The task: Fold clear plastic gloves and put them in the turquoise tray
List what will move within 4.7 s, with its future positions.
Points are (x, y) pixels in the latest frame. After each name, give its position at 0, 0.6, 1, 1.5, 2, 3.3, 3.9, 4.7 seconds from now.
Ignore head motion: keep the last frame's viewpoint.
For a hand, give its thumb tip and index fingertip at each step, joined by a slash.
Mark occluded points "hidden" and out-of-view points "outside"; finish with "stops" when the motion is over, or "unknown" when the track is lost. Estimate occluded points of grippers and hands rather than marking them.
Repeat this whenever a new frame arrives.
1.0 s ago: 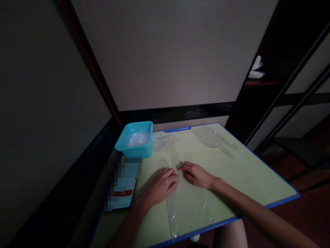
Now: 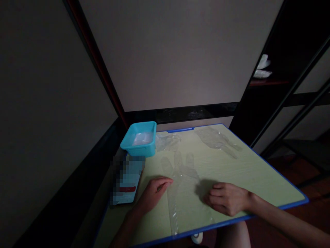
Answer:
clear plastic glove: (186, 193) (187, 193) (186, 193) (184, 186) (185, 182) (182, 175) (181, 171) (181, 168)
left hand: (168, 183)/(174, 183) (169, 183)/(175, 182) (171, 186)/(177, 184) (170, 183)/(176, 183) (175, 201)/(177, 184) (170, 179)/(171, 188) (169, 173)/(167, 164) (169, 174)/(161, 160)
right hand: (211, 204)/(209, 206) (218, 212)/(217, 219) (216, 217)/(212, 225) (208, 189)/(201, 189) (205, 172)/(203, 176) (195, 170)/(193, 177) (191, 169)/(190, 161) (197, 173)/(195, 160)

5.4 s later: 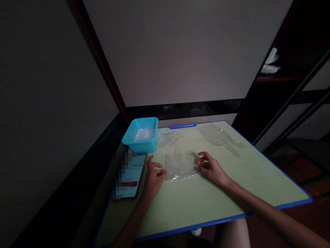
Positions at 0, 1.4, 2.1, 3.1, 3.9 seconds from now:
left hand: (166, 171)/(156, 157) (178, 175)/(173, 158) (176, 176)/(170, 158) (170, 180)/(169, 168) (170, 180)/(168, 165)

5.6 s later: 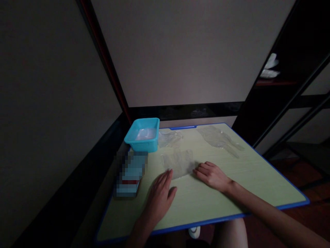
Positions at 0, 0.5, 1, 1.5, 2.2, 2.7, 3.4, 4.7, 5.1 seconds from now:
clear plastic glove: (180, 165) (181, 164) (184, 168) (183, 182) (183, 179) (182, 177) (185, 175) stops
left hand: (173, 187)/(174, 171) (171, 180)/(175, 176) (167, 162)/(167, 166) (178, 158)/(177, 159) (162, 178)/(165, 174) (160, 180)/(163, 175) (186, 180)/(181, 159) (169, 174)/(174, 167) (168, 172)/(173, 166)
right hand: (197, 174)/(195, 174) (198, 167)/(195, 169) (201, 158)/(200, 161) (197, 173)/(200, 174) (202, 178)/(186, 159) (203, 183)/(185, 160) (191, 184)/(185, 160) (209, 189)/(206, 189) (208, 188)/(203, 187)

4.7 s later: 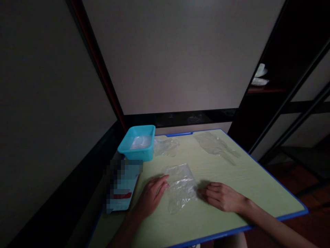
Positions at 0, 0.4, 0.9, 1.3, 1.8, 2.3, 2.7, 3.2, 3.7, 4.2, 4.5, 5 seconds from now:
clear plastic glove: (181, 186) (182, 185) (181, 186) (181, 185) (179, 182) (177, 174) (178, 173) (176, 174) (181, 174) (180, 173) (177, 172) (181, 172)
left hand: (165, 185)/(170, 178) (164, 184)/(169, 177) (165, 184)/(170, 178) (164, 183)/(169, 177) (160, 180)/(165, 175) (160, 179)/(160, 168) (164, 181)/(161, 167) (163, 182)/(162, 167) (182, 179)/(180, 164) (185, 180)/(176, 165) (179, 180)/(173, 165) (173, 185)/(171, 164)
right hand: (207, 201)/(204, 201) (206, 200)/(201, 199) (208, 200)/(200, 198) (200, 191)/(193, 189) (197, 184)/(191, 183) (190, 170)/(194, 174) (192, 170)/(190, 165) (183, 180)/(181, 165) (183, 181)/(180, 166) (184, 180)/(180, 166) (183, 180)/(180, 166) (191, 160)/(187, 156)

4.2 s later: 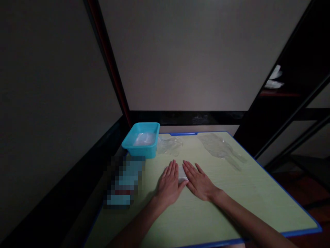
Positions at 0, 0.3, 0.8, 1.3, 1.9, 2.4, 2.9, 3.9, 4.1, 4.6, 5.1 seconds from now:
left hand: (187, 181)/(178, 165) (180, 180)/(175, 165) (174, 184)/(174, 164) (167, 174)/(168, 161) (181, 192)/(177, 173) (181, 192)/(176, 173) (181, 192)/(176, 173) (179, 191)/(184, 183) (178, 183)/(182, 185) (175, 176)/(174, 175) (173, 174)/(170, 163)
right hand: (185, 181)/(183, 166) (185, 181)/(182, 166) (194, 161)/(190, 157) (198, 180)/(193, 171) (198, 189)/(198, 190) (195, 190)/(193, 191) unknown

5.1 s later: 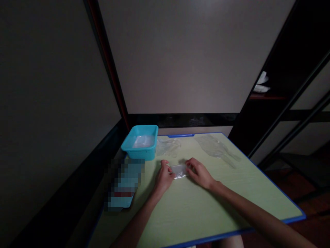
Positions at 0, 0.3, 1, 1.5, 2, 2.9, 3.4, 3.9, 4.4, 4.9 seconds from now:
left hand: (172, 175)/(169, 165) (172, 174)/(168, 165) (172, 173)/(168, 165) (177, 178)/(178, 166) (184, 185)/(177, 169) (176, 183)/(171, 163) (174, 183)/(174, 166) (172, 169)/(172, 173) (174, 171)/(172, 177) (173, 170)/(170, 173)
right hand: (187, 169)/(185, 166) (181, 184)/(177, 170) (179, 186)/(176, 168) (179, 186)/(176, 166) unknown

